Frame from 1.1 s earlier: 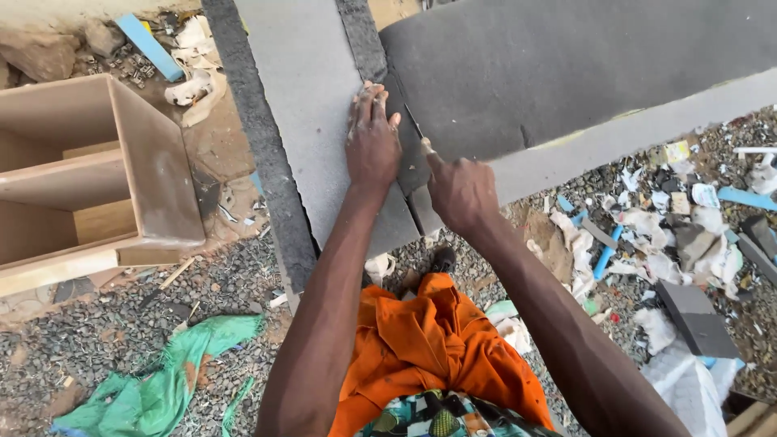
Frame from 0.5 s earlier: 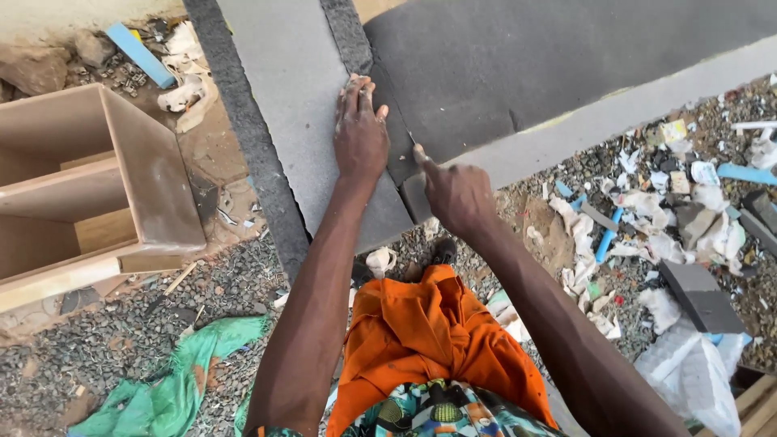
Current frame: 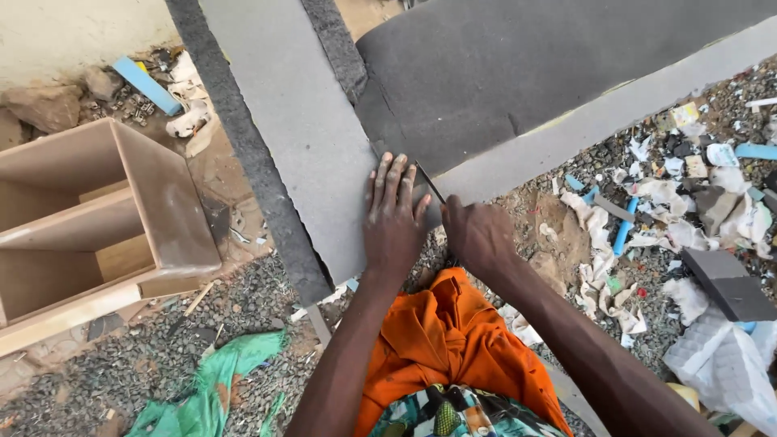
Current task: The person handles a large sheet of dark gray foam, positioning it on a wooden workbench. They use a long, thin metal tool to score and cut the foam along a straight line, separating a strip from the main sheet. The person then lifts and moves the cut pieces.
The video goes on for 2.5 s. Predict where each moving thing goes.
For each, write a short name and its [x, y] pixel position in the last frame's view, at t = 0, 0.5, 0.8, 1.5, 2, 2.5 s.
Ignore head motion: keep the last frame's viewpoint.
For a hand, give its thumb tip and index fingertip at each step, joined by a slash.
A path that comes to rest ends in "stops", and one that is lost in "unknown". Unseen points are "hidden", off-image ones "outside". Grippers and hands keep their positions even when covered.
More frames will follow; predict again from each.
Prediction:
long thin metal knife: [436, 191] [442, 212] [450, 231] [479, 293] [403, 108] [379, 84]
left hand: [431, 195]/[413, 168] [421, 201]/[409, 172] [419, 200]/[411, 171] [418, 196]/[410, 168] [367, 85]/[362, 69] [355, 90]/[349, 85]
right hand: [445, 208]/[454, 230] [448, 244]/[455, 236] [463, 273]/[469, 265] [485, 343]/[496, 320] [413, 150]/[427, 166] [395, 109]/[415, 133]

